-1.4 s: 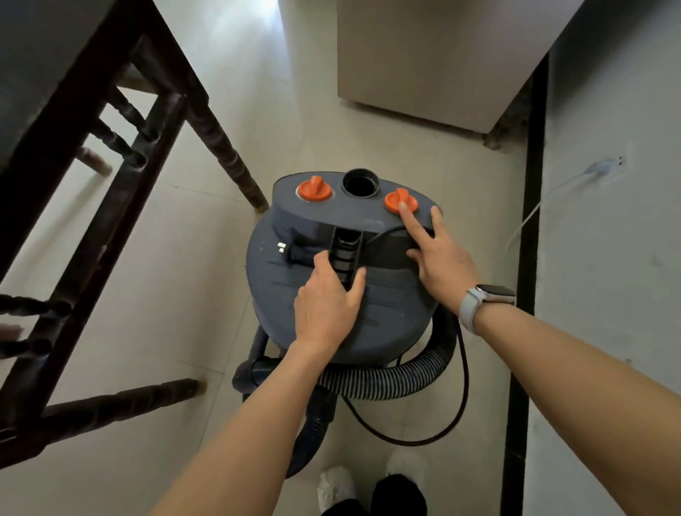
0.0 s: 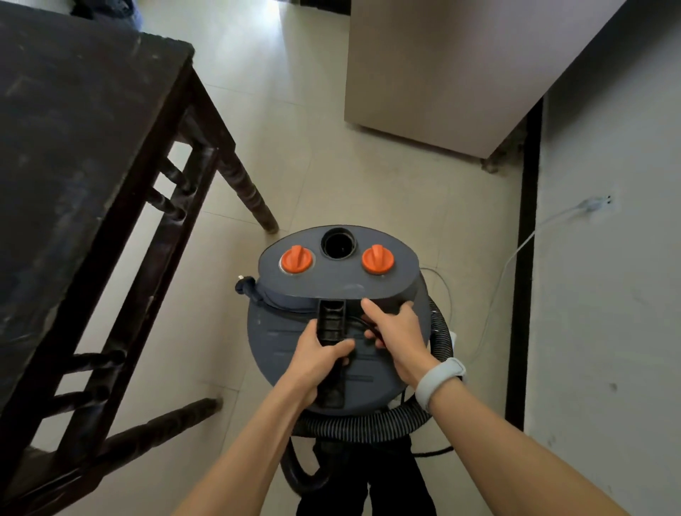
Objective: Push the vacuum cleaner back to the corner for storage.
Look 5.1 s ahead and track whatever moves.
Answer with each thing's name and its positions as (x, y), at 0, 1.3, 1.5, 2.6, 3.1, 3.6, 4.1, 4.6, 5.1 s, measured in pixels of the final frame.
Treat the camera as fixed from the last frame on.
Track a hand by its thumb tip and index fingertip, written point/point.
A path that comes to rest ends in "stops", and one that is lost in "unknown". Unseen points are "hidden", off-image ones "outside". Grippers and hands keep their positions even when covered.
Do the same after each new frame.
gray vacuum cleaner with orange knobs: (338, 319) (375, 291) (378, 240) (329, 14) outside outside outside outside outside
left hand: (353, 340)/(342, 327) (393, 305)/(387, 306) (396, 253)/(390, 258) (346, 26)/(347, 19) outside outside outside outside outside
right hand: (365, 299)/(397, 300) (384, 275)/(381, 280) (386, 224)/(383, 226) (338, 9)/outside outside outside outside outside outside

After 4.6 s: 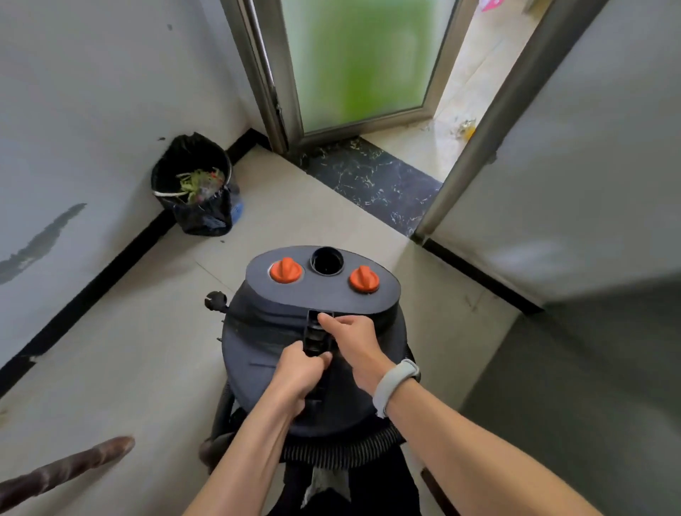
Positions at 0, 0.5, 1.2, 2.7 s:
gray vacuum cleaner with orange knobs: (317, 340) (414, 286) (439, 291) (494, 280)
left hand: (324, 358)/(327, 357) (418, 309)/(414, 307) (408, 260)/(391, 235) (465, 236)/(457, 204)
right hand: (314, 322)/(316, 342) (417, 275)/(410, 290) (435, 294)/(459, 299) (497, 272)/(520, 285)

